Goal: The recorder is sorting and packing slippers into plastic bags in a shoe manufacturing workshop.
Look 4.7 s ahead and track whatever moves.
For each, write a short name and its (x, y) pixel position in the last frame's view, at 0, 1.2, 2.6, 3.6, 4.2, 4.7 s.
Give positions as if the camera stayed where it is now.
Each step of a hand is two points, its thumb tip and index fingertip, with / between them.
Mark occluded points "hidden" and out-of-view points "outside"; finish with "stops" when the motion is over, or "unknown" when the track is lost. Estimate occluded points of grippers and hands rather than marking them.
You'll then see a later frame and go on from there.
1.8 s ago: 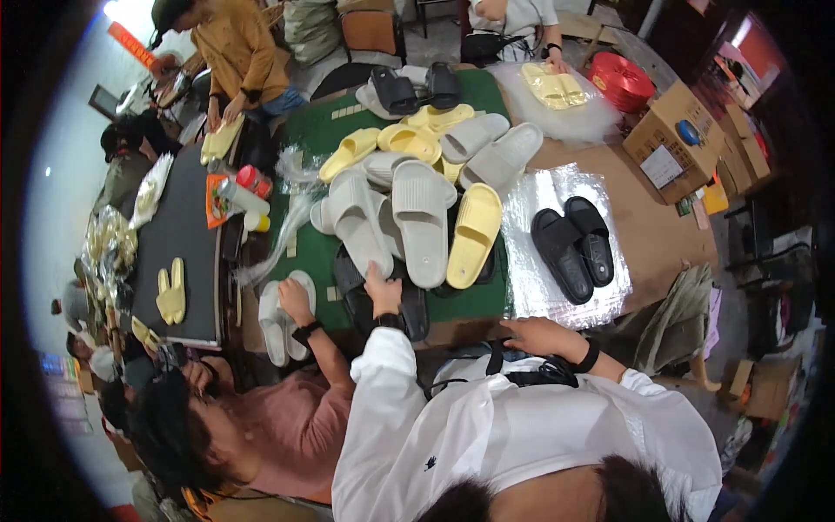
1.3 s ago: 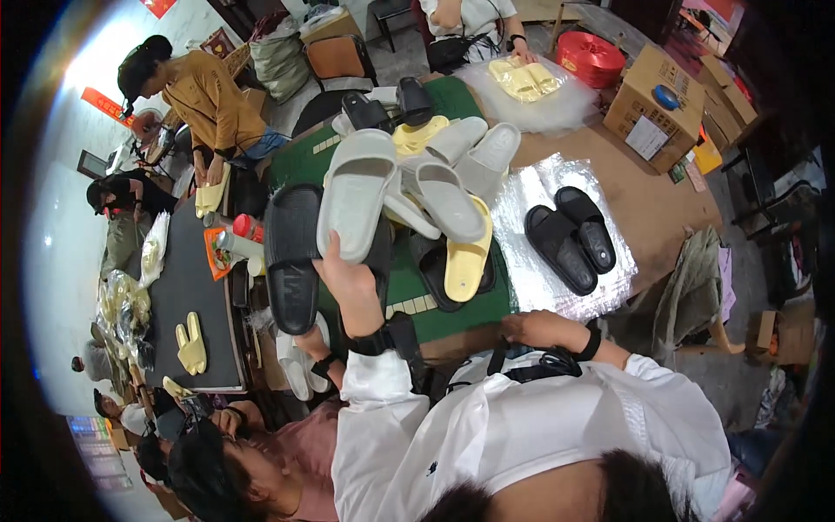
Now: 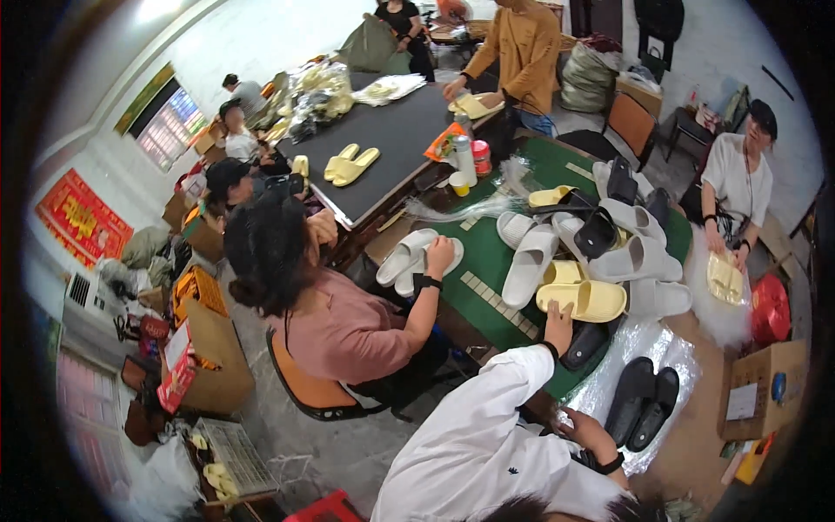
pair of black slippers: (642, 403) (636, 396) (635, 395) (629, 421) (661, 452) (616, 465)
left hand: (570, 333)/(571, 319) (571, 408)/(587, 391) (566, 430)/(580, 424) (589, 446)/(602, 434) (586, 437)/(602, 427) (575, 419)/(589, 414)
right hand: (560, 427)/(565, 410) (623, 424)/(635, 402) (638, 399)/(644, 394) (636, 441)/(642, 434) (657, 462)/(659, 456) (621, 488)/(620, 475)

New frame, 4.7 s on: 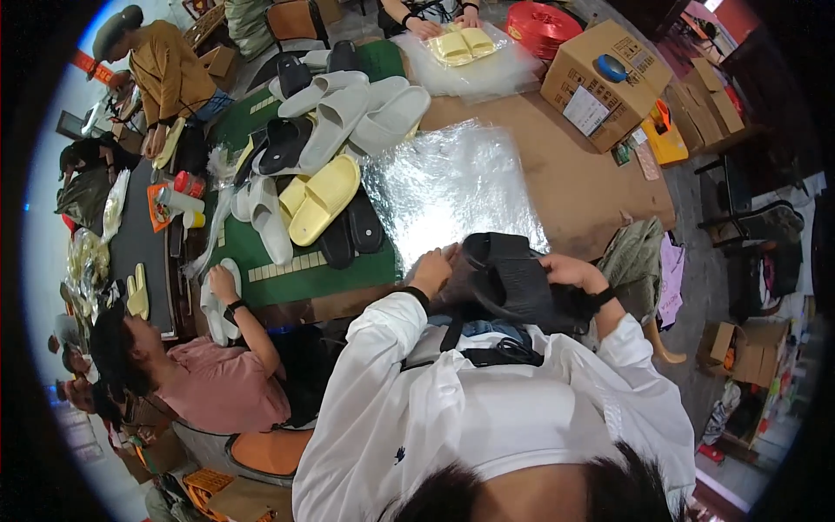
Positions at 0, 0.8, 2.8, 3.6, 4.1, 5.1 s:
pair of black slippers: (506, 277) (516, 254) (459, 212) (590, 164) (579, 163) (579, 163)
clear plastic bag: (457, 202) (459, 200) (465, 206) (596, 167) (581, 173) (581, 173)
left hand: (442, 272)/(450, 255) (492, 243)/(494, 230) (474, 255)/(472, 234) (428, 285)/(423, 267) (424, 296)/(422, 276) (392, 303)/(408, 294)
right hand: (541, 285)/(526, 277) (515, 269)/(518, 264) (481, 266)/(473, 242) (591, 153)/(584, 149) (480, 298)/(473, 283) (464, 302)/(474, 279)

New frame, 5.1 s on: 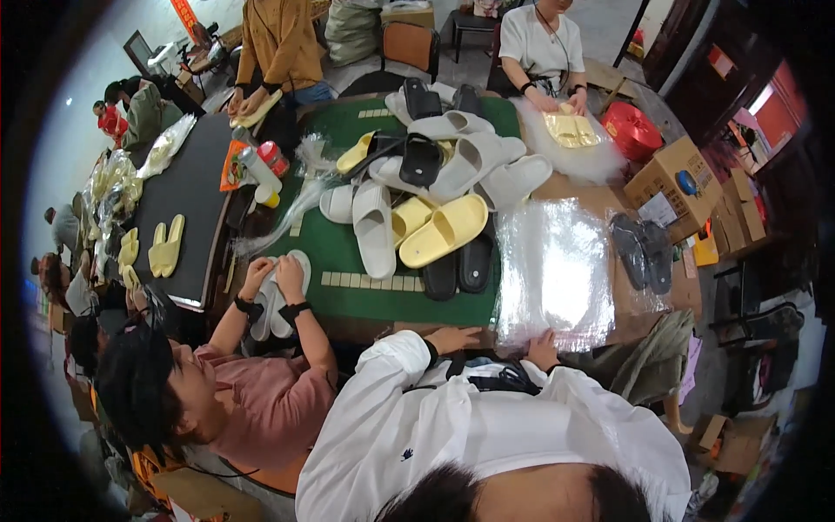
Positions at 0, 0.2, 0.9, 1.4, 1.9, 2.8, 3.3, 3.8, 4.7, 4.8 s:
pair of light grey slippers: (373, 230) (373, 230) (373, 230) (373, 230) (373, 230) (369, 210) (389, 208) (392, 215) (578, 263) (580, 267)
left hand: (460, 346)/(477, 341) (461, 348)/(476, 341) (457, 346)/(473, 340) (456, 345)/(472, 340) (454, 313)/(462, 299) (386, 193)/(390, 198) (390, 205)/(386, 195) (380, 192)/(375, 186) (614, 295)/(610, 251) (604, 288)/(593, 247)
right hand: (521, 358)/(534, 339) (521, 355)/(537, 338) (524, 355)/(534, 340) (521, 352)/(534, 340) (530, 335)/(549, 325) (523, 350)/(526, 345) (492, 350)/(493, 343) (507, 367)/(506, 358) (584, 285)/(587, 263) (597, 284)/(598, 270)

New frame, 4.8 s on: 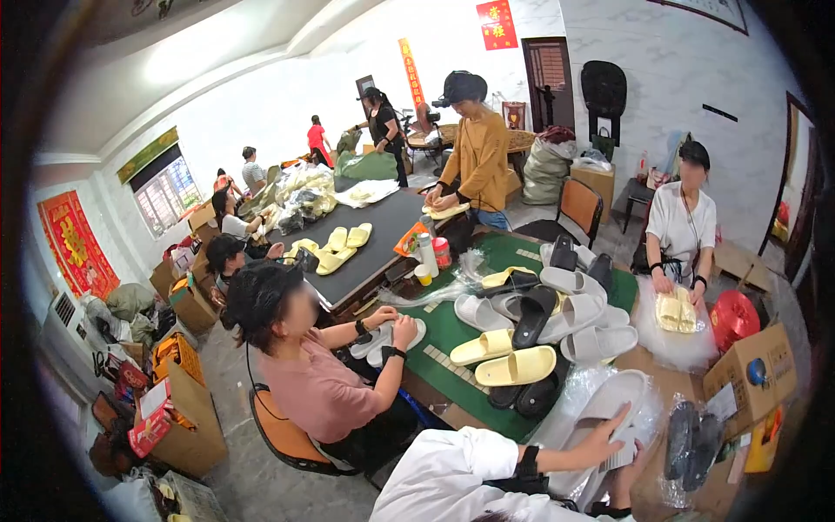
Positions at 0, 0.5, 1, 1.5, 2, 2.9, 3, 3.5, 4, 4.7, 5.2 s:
pair of light grey slippers: (607, 418) (609, 451) (614, 463) stops
left hand: (617, 442)/(626, 404) (589, 469)/(592, 444) (545, 500)/(576, 479) outside/(591, 517) outside outside outside unknown
right hand: (624, 450)/(633, 439) (619, 463)/(629, 458) outside outside outside unknown

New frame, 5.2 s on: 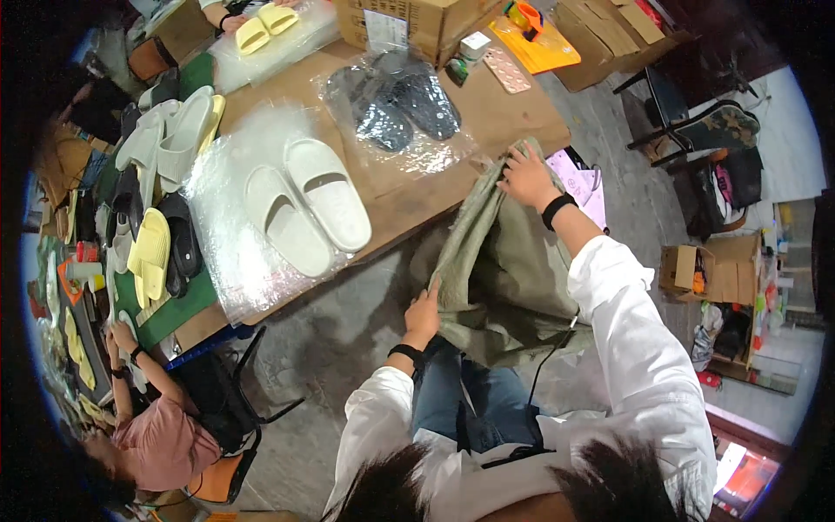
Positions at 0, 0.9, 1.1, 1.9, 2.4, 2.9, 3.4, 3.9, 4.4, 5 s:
green woven sack: (506, 268) (508, 274) (502, 279) (504, 265) (495, 273) (519, 230) stops
black slipper: hidden (123, 208) (123, 208) (123, 208) (123, 208) (123, 208) (123, 208) (123, 208) (123, 208) (106, 198)
left hand: (434, 310)/(440, 276) (439, 299)/(433, 277) (446, 315)/(434, 295) (465, 382)/(460, 376) (415, 397)/(411, 385) (325, 419)/(324, 407) unknown
right hand: (502, 183)/(510, 172) (511, 192)/(515, 173) (486, 211)/(494, 192) (542, 282)/(552, 262) (539, 277)/(568, 259) (432, 311)/(454, 290) (374, 270)/(386, 236) (356, 216)/(357, 183) (331, 230)/(322, 196) (342, 211)/(344, 199)

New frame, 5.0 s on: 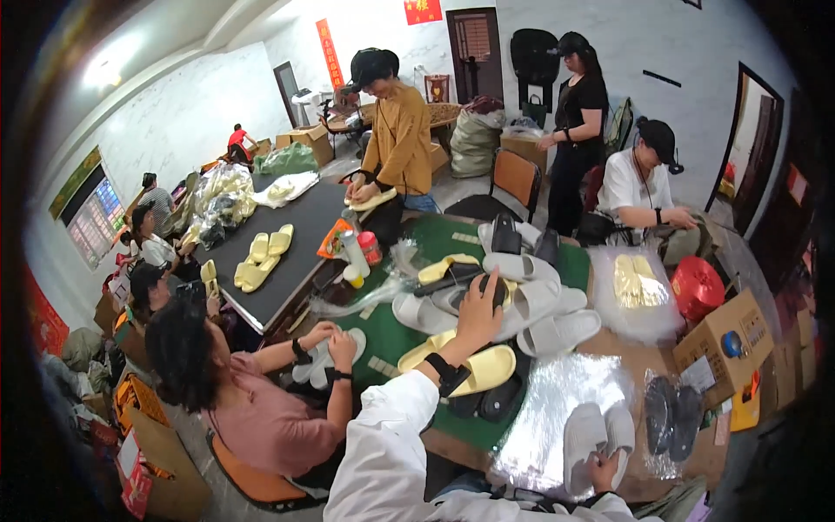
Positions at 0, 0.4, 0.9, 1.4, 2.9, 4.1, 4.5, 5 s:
pair of light grey slippers: (598, 446) (599, 445) (580, 429) (579, 419) (592, 422) (584, 506) (582, 499) (609, 490)
clear plastic bag: (561, 424) (561, 424) (561, 424) (561, 424) (561, 424) (561, 424) (587, 422) (586, 411)
black slipper: (489, 295) (483, 313) (483, 317) (488, 307) stops
black slipper: (447, 278) (447, 278) (447, 278) (450, 276) (477, 313) stops
left hand: (498, 310)/(495, 272) (478, 333)/(479, 308) (483, 331)/(479, 314) (476, 292)/(465, 273) (541, 468)/(550, 461) (543, 462)/(571, 445) (581, 444)/(590, 436) (576, 460)/(593, 446)
right hand: (592, 460)/(596, 453) (596, 459)/(602, 460) (572, 459)/(576, 458) (556, 462)/(564, 455) (591, 440)/(597, 433) outside/(588, 514) (587, 513)/(585, 505) (590, 502)/(594, 498)

